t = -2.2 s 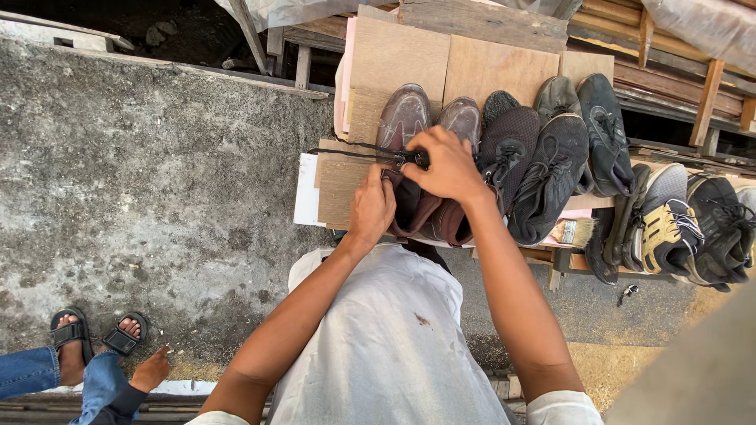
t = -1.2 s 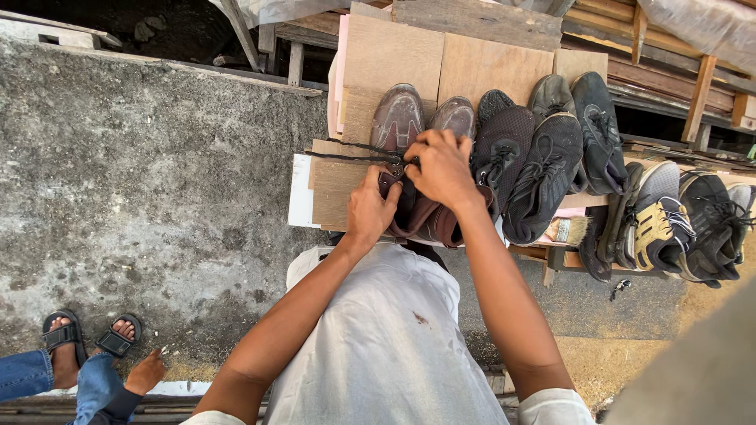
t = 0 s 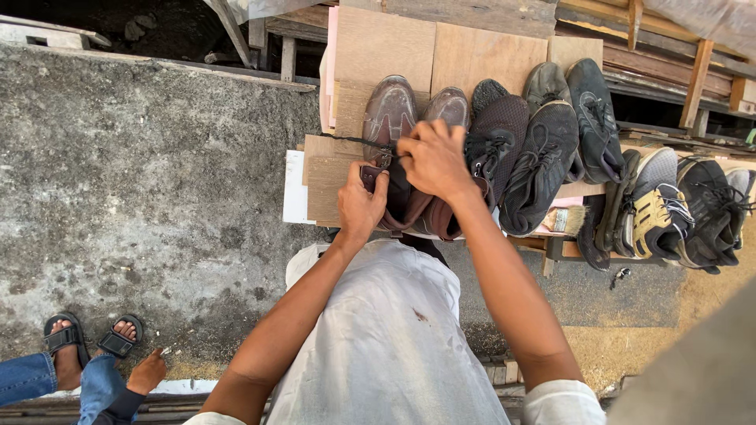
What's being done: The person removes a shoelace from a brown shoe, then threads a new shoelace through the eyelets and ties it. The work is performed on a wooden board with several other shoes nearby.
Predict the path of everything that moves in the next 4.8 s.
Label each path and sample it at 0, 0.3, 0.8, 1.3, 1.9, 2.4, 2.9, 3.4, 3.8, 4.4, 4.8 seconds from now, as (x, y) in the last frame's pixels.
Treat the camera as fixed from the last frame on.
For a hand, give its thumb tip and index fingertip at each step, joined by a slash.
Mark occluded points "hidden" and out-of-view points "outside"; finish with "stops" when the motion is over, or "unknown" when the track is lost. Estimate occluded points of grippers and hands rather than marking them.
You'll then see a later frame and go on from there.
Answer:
black shoelace: (376, 145) (442, 144) (409, 149) (412, 148) (414, 149) (382, 141) (417, 147) (406, 148) (341, 141) (368, 144) (360, 149)
left hand: (384, 170)/(371, 165) (394, 174)/(382, 173) (391, 149)/(392, 145) (410, 151)/(408, 122) (406, 139)/(399, 112) (329, 121)/(332, 119) (409, 154)/(412, 143) (391, 143)/(392, 143) (253, 123)/(255, 121) (403, 174)/(380, 130) (396, 185)/(381, 145)
right hand: (404, 162)/(403, 156) (512, 98)/(552, 74) (421, 162)/(418, 156) (424, 159)/(423, 157) (425, 162)/(424, 158) (426, 162)/(426, 158) (425, 161)/(426, 158) (411, 176)/(422, 142) (417, 171)/(432, 140) (412, 152)/(406, 138) (406, 161)/(403, 155)

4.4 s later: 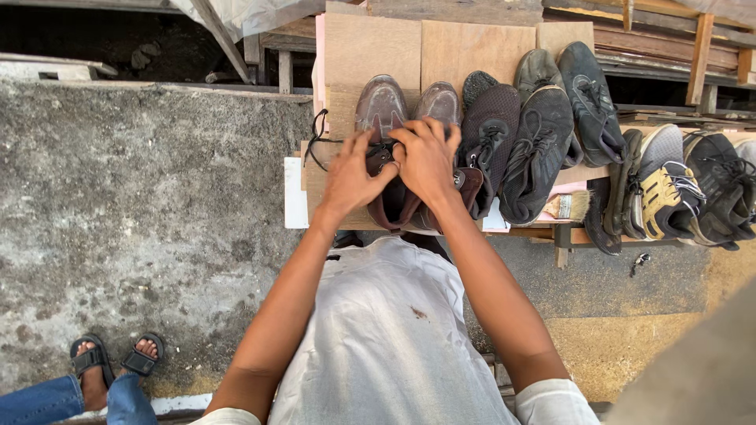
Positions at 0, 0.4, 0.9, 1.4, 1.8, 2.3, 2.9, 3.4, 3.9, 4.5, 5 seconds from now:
black shoelace: (354, 143) (348, 149) (367, 148) (369, 150) (374, 146) (398, 137) (392, 146) (400, 150) stops
left hand: (392, 170)/(366, 129) (387, 182)/(369, 144) (370, 171)/(367, 165) (380, 168)/(369, 173) (378, 169)/(358, 142) (374, 166)/(350, 130) (390, 162)/(375, 140) (396, 155)/(395, 143) (393, 147)/(394, 141) (390, 146)/(394, 143) (396, 144)/(393, 147)
right hand: (399, 147)/(392, 134) (395, 157)/(391, 151) (416, 152)/(414, 145) (405, 158)/(402, 154) (424, 136)/(420, 114) (477, 111)/(478, 107) (423, 153)/(430, 142) (423, 159)/(426, 151) (411, 162)/(413, 157) stops

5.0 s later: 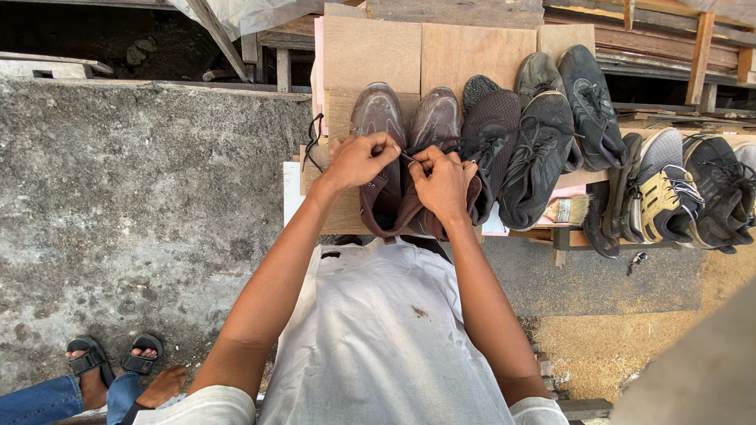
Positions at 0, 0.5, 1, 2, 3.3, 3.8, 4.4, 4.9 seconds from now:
black shoelace: (402, 153) (388, 142) (354, 136) (359, 140) (355, 138) (359, 138) (370, 148) (363, 154)
left hand: (396, 151)/(393, 153) (379, 140)/(386, 140) (299, 116)/(320, 105) (350, 167)/(329, 157) (357, 183)/(348, 185) stops
right hand: (414, 166)/(416, 161) (414, 164)/(418, 162) (413, 163)/(417, 161) (404, 163)/(394, 150) (402, 141)/(395, 141) (402, 136)/(397, 136) (412, 119)/(413, 112) (377, 158)/(376, 150)

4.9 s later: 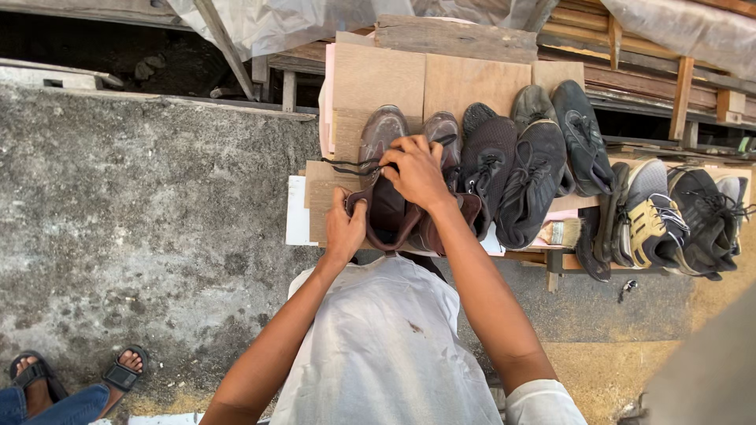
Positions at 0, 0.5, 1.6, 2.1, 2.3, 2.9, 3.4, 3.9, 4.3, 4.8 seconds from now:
black shoelace: (369, 166) (415, 152) (379, 158) (381, 146) (388, 142) (470, 130) (451, 132) (464, 140) (484, 148) (498, 152)
left hand: (362, 199)/(352, 199) (366, 196)/(359, 198) (367, 167)/(378, 172) (367, 164)/(370, 164) (385, 173)/(366, 156) (381, 185)/(371, 160) (406, 203)/(372, 154) (402, 200)/(372, 156) (399, 199)/(369, 155) (396, 194)/(369, 154)
right hand: (382, 171)/(381, 163) (517, 128)/(541, 112) (397, 162)/(394, 148) (406, 145)/(405, 148) (413, 138)/(411, 139) (593, 123)/(590, 122) (424, 162)/(419, 149) (525, 129)/(522, 129) (552, 158)/(549, 156) (577, 169)/(574, 168)

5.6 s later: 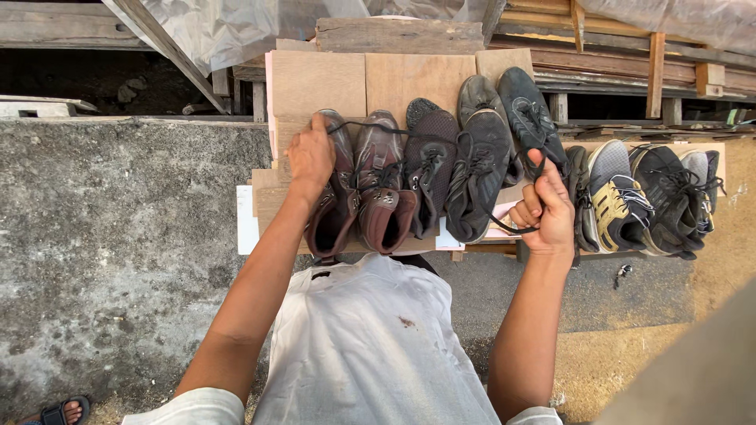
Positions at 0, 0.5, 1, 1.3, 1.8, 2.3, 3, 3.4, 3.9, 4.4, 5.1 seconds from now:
black shoelace: (455, 177) (469, 161) (463, 160) (472, 147) (470, 151) (484, 156) (443, 157) (449, 156) (412, 126) (394, 129) (409, 145)
left hand: (325, 138)/(323, 125) (382, 149)/(385, 142) (410, 155)/(410, 147) (419, 151)/(415, 151) (415, 152)/(417, 155) (417, 155)/(418, 152) (432, 153)/(434, 148) (437, 147)/(439, 144) (309, 81)/(312, 85) (248, 97)/(251, 96) (251, 96)/(256, 101)
right hand: (549, 176)/(536, 158) (519, 161)/(509, 158) (490, 174)/(485, 163) (457, 195)/(453, 182) (457, 188)/(449, 181) (467, 163)/(470, 164) (440, 154)/(438, 157) (437, 165)/(436, 154) (476, 156)/(479, 174) (534, 156)/(527, 171) (552, 165)/(543, 157)

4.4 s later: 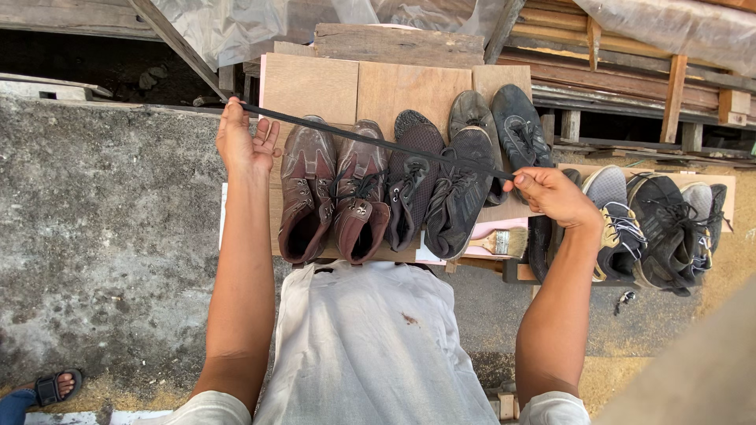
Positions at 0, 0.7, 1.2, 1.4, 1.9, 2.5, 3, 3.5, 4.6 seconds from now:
black shoelace: (372, 141) (383, 158) (405, 168) (405, 153) (408, 171) (428, 141) (396, 152) (415, 165) (384, 178)
left hand: (234, 102)/(238, 100) (233, 102)/(238, 107) (374, 125)/(376, 123) (402, 135)/(403, 130) (405, 169)/(400, 166) (386, 147)/(397, 161) (380, 114)/(393, 132) (419, 156)/(412, 137) (380, 175)/(369, 198)
right hand: (516, 177)/(508, 192) (532, 188)/(525, 179) (433, 156)/(432, 146) (406, 142)/(411, 128) (403, 174)/(401, 153) (485, 119)/(479, 119) (419, 174)/(419, 166) (422, 154)/(417, 131) (392, 176)/(385, 170)

